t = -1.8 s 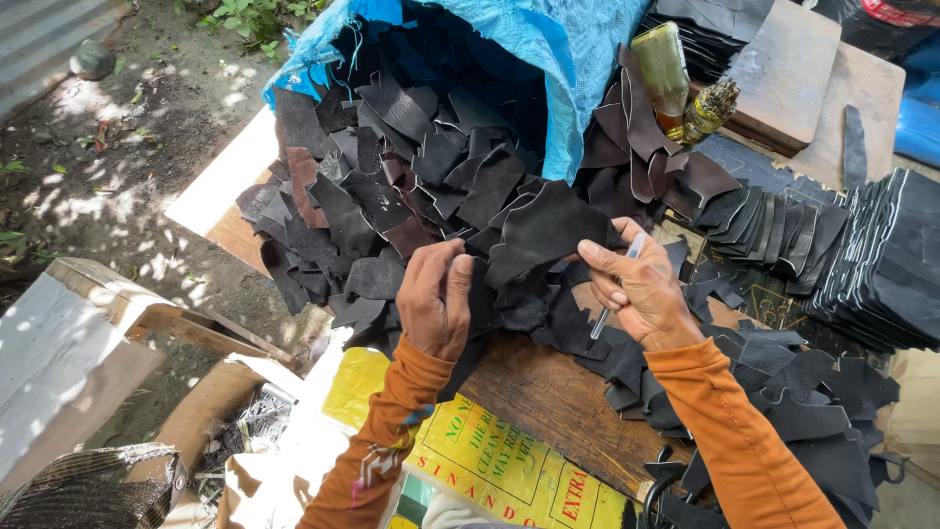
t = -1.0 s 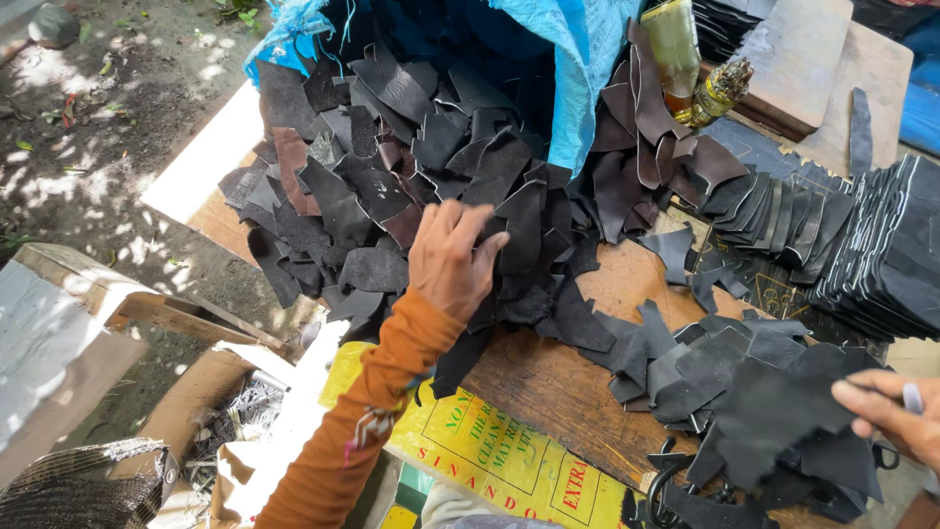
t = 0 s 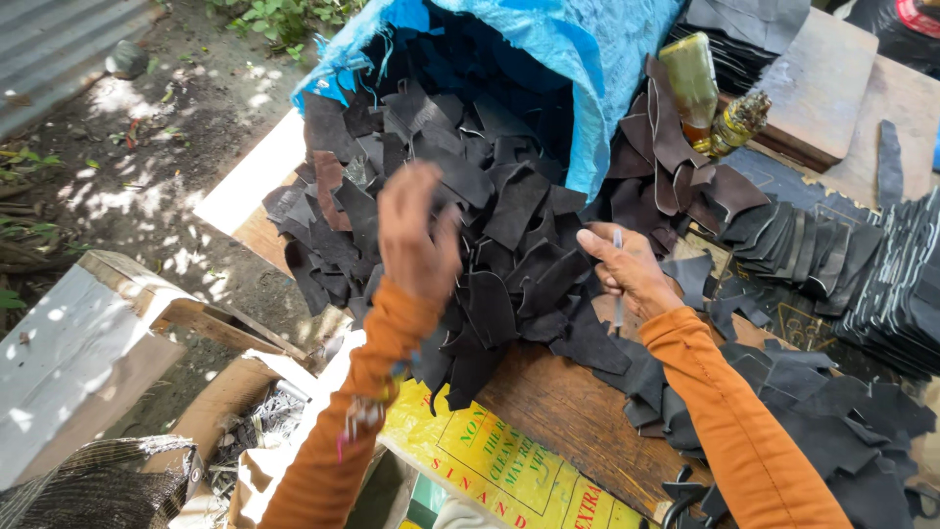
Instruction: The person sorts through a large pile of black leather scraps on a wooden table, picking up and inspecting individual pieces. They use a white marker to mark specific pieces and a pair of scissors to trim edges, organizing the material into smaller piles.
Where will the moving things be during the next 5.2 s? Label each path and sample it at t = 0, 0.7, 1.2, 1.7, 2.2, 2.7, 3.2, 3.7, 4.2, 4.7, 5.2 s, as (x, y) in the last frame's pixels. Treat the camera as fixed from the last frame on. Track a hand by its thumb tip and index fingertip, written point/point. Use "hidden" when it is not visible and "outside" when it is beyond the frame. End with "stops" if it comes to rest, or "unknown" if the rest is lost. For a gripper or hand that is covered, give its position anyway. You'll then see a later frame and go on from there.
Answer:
white marker pen: (617, 279) (642, 244) (843, 383) (856, 472) (602, 255) (644, 274) (698, 297) (827, 372) (884, 440) (761, 329) (695, 298)
long black leather scrap: hidden (608, 167) (789, 362) (785, 417) hidden hidden hidden (766, 414) hidden hidden hidden
curved pointed black leather scrap: hidden hidden hidden hidden hidden (590, 203) (635, 219) (763, 266) (779, 406) (730, 398) hidden
large black leather scrap: hidden hidden hidden hidden hidden hidden hidden hidden (483, 121) (480, 166) (473, 178)
left hand: (451, 215)/(434, 175) (508, 333)/(496, 280) (490, 302)/(487, 281) (521, 206)/(541, 191) (432, 179)/(425, 163) (450, 173)/(441, 152) (544, 228)/(553, 168) (517, 105)/(516, 58) (437, 86)/(438, 51) (443, 169)/(432, 125) (433, 180)/(420, 134)
right hand: (581, 238)/(584, 233) (626, 189)/(631, 183) (828, 384)/(825, 363) (810, 452)/(819, 417) (581, 255)/(587, 225) (609, 239)/(606, 216) (661, 261)/(660, 240) (783, 327)/(786, 300) (823, 435)/(819, 419) (762, 314)/(759, 275) (579, 246)/(581, 221)

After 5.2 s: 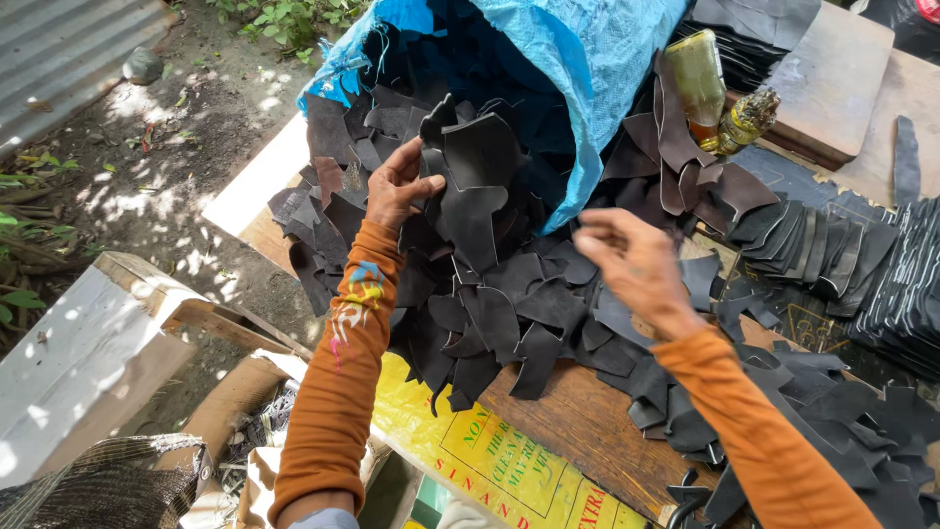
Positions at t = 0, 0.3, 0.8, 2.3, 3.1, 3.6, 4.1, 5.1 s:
white marker pen: (720, 296) (663, 267) stops
large black leather scrap: (477, 179) (476, 185) (520, 147) (798, 452) (791, 462) stops
notched black leather scrap: hidden hidden hidden (448, 130) (540, 299) (548, 287) (635, 310) (849, 448)
folded black leather scrap: hidden hidden hidden (430, 107) (528, 270) (553, 253) (532, 275) (512, 264)
left hand: (438, 182)/(425, 137) (442, 187)/(430, 140) (437, 175)/(427, 144) (411, 125)/(406, 93) (546, 285)/(561, 260) (526, 257)/(565, 256) (518, 256)/(540, 247) (508, 248)/(510, 231)
right hand: (584, 244)/(586, 219) (505, 161)/(518, 151) (559, 103)/(578, 84) (805, 443)/(800, 380) (559, 334)/(562, 301) (548, 317)/(577, 279) (674, 317)/(683, 288) (885, 458)/(896, 432)

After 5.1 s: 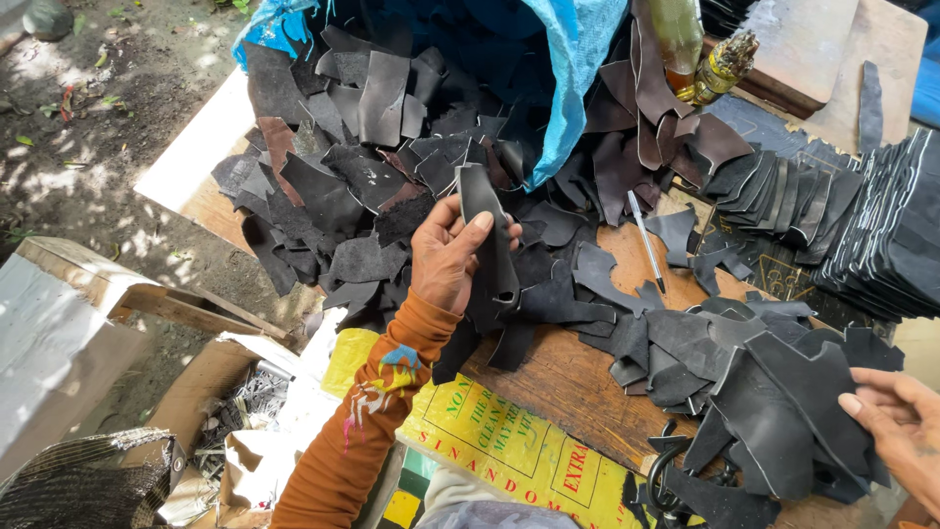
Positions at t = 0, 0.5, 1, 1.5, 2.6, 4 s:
folded black leather scrap: (488, 232) (653, 346) (806, 383) (802, 372) (781, 337) hidden
handful of black leather scraps: hidden hidden (498, 255) (413, 136) (369, 109) (351, 101)
left hand: (483, 216)/(485, 197) (648, 354)/(647, 318) (528, 297)/(544, 263) (424, 156)/(402, 127) (365, 124)/(359, 114) (363, 142)/(353, 115)
right hand: (847, 404)/(858, 379) (665, 380)/(677, 340) (823, 403)/(841, 383) (825, 403)/(842, 376) (460, 115)/(477, 86) (484, 115)/(481, 95)

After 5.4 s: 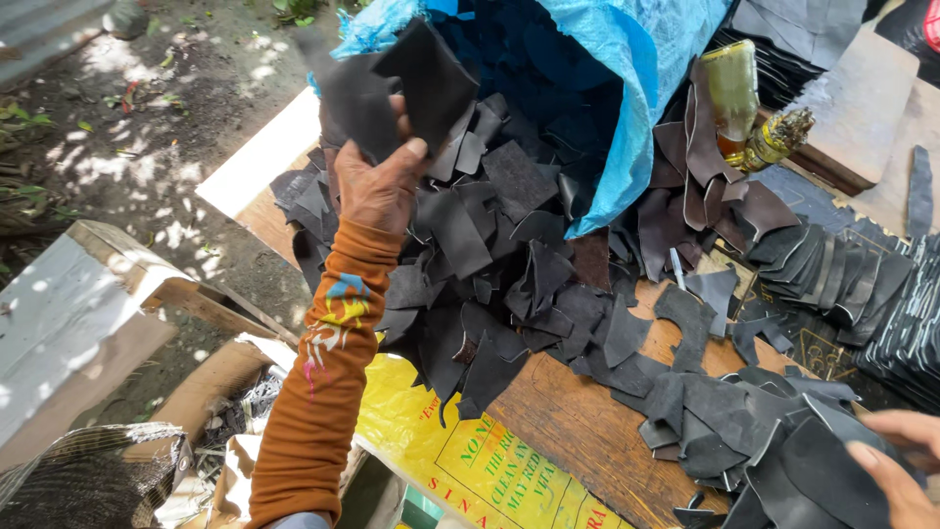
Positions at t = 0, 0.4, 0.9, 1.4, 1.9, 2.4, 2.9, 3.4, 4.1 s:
handful of black leather scraps: (397, 96) (431, 121) (393, 119) (391, 123) (389, 122) (395, 123) (396, 115) (419, 53) hidden
triangular black leather scrap: hidden hidden hidden hidden (514, 132) (509, 135) (700, 261) (824, 410) (824, 410)
left hand: (420, 152)/(404, 113) (415, 141)/(431, 126) (390, 148)/(419, 144) (393, 153)/(418, 144) (390, 154)/(417, 147) (412, 162)/(416, 146) (401, 144)/(409, 145) (438, 61)/(415, 45) (492, 186)/(482, 156)
right hand: (831, 432)/(847, 409) (570, 254)/(561, 229) (549, 148)/(538, 131) (512, 192)/(517, 137) (536, 154)/(552, 131) (544, 127)/(545, 137) (766, 299)/(765, 260) (824, 485)/(828, 459) (571, 272)/(563, 244)

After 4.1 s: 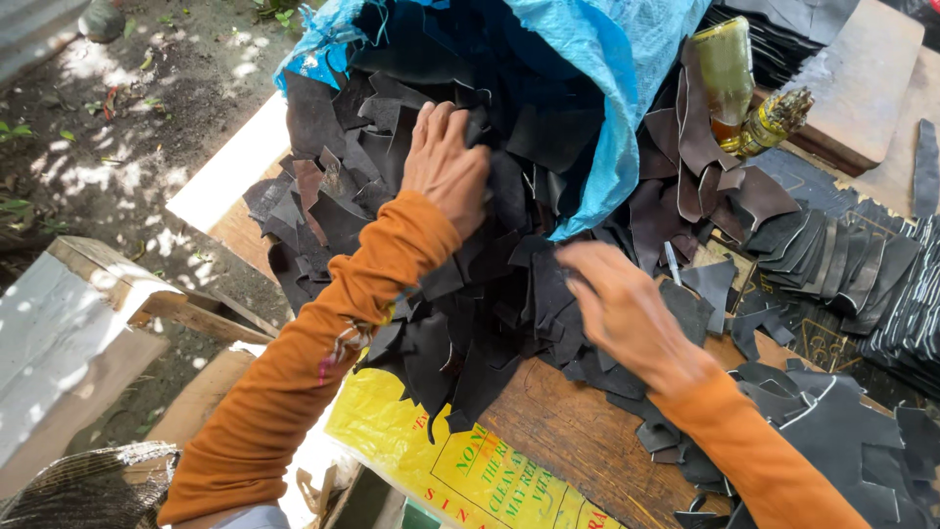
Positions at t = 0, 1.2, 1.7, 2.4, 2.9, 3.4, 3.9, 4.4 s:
long brown leather strip: hidden (412, 74) (234, 143) (258, 147) (250, 145) (250, 145) hidden hidden
angular dark leather scrap: (551, 135) (539, 186) (664, 307) (809, 447) hidden hidden hidden hidden
reddish-brown leather scrap: (308, 188) (308, 188) (308, 188) (308, 188) (307, 173) (231, 154) (231, 159) (231, 166)
maroon leather scrap: hidden (471, 196) (471, 196) (471, 196) (471, 196) (469, 189) (513, 150) (480, 103)
left hand: (490, 194)/(480, 164) (396, 56)/(382, 29) (230, 141)/(194, 107) (296, 164)/(290, 159) (326, 186)/(298, 165) (210, 141)/(206, 130) (284, 142)/(273, 122) (447, 141)/(440, 96)
right hand: (573, 283)/(564, 255) (599, 161)/(606, 146) unknown

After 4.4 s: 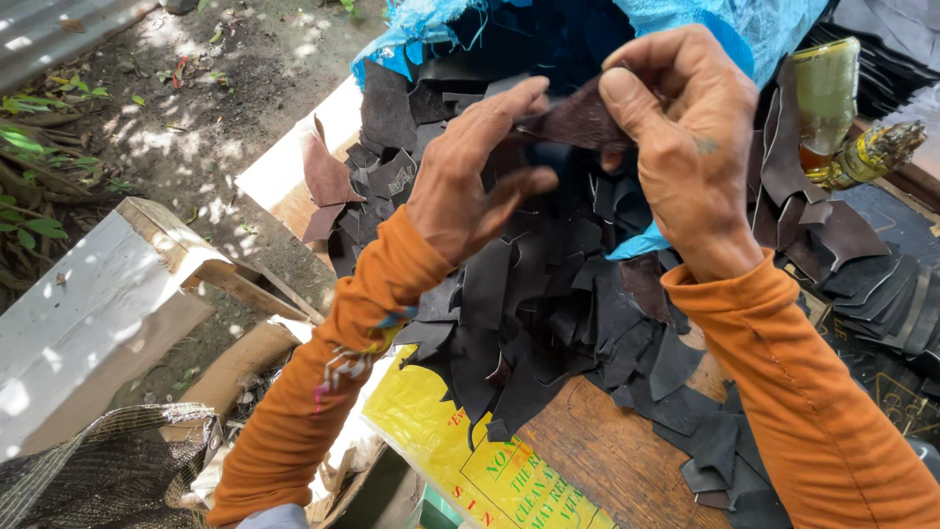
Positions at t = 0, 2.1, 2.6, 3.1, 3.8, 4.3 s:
maroon leather scrap: (576, 121) (309, 145) stops
large angular black leather scrap: hidden (666, 242) (757, 364) (871, 517) hidden hidden
broad black leather scrap: hidden hidden hidden (440, 98) (430, 120) (414, 100)
left hand: (525, 152)/(524, 108) (392, 163)/(364, 126) (527, 324)/(554, 262) (417, 132)/(418, 100) (428, 164)/(423, 144) (381, 136)/(381, 121)
right hand: (614, 70)/(622, 68) (722, 279)/(731, 231) unknown

